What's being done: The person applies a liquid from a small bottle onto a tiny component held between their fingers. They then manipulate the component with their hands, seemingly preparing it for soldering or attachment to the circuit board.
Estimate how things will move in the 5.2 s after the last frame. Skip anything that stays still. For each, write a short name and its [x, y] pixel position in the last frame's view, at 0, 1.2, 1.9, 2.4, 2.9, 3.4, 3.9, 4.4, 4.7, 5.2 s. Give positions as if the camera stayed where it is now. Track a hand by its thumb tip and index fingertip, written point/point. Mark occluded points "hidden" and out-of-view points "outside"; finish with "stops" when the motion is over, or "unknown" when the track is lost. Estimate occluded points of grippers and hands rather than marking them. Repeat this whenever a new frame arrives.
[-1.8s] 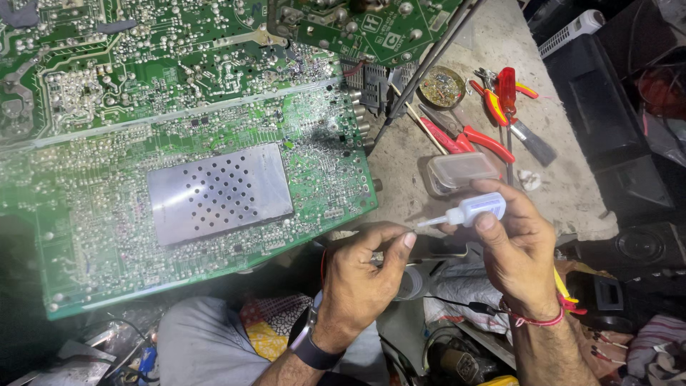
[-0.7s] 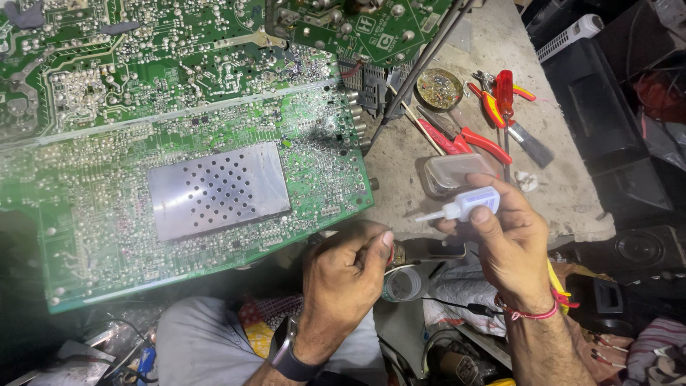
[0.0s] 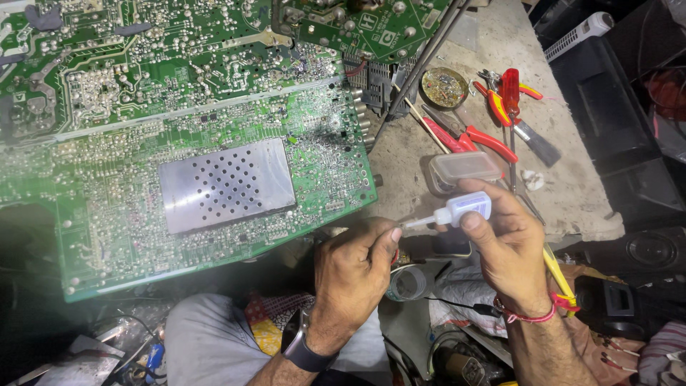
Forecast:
small white glue bottle: [465, 209] [495, 233] [464, 229] [467, 229] [536, 229] [579, 186] [554, 170] [576, 172] stops
right hand: [468, 217]/[463, 187] [488, 244]/[497, 216] [458, 240]/[467, 212] [460, 238]/[469, 210] [538, 242]/[541, 224] [566, 192]/[604, 169] [537, 178]/[579, 158] [446, 213]/[441, 199] [422, 203]/[421, 192] [428, 223]/[426, 216]

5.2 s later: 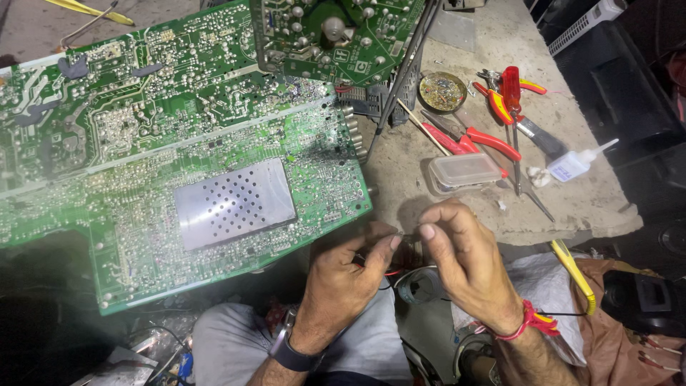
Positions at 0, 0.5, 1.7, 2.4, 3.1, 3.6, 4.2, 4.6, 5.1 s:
right hand: [426, 229]/[425, 222] [417, 236]/[419, 229] [415, 239]/[417, 230] [416, 239]/[417, 227] [416, 238]/[421, 228] [415, 241]/[420, 231] [418, 235]/[418, 228] stops

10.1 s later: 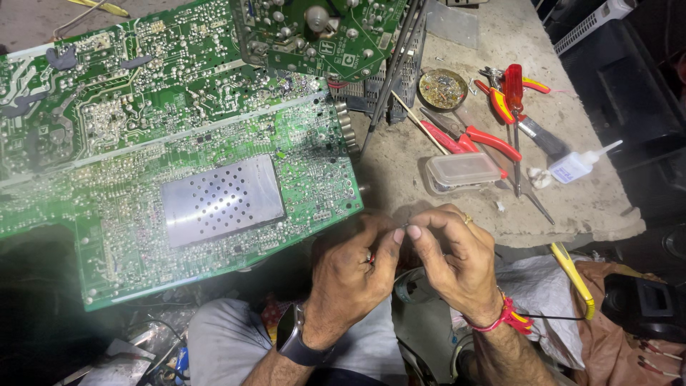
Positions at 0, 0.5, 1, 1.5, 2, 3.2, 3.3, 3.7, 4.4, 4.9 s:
right hand: [413, 228]/[417, 221] [415, 230]/[419, 220] [414, 231]/[419, 221] [418, 228]/[419, 223] [415, 232]/[417, 223] [419, 234]/[461, 224] stops

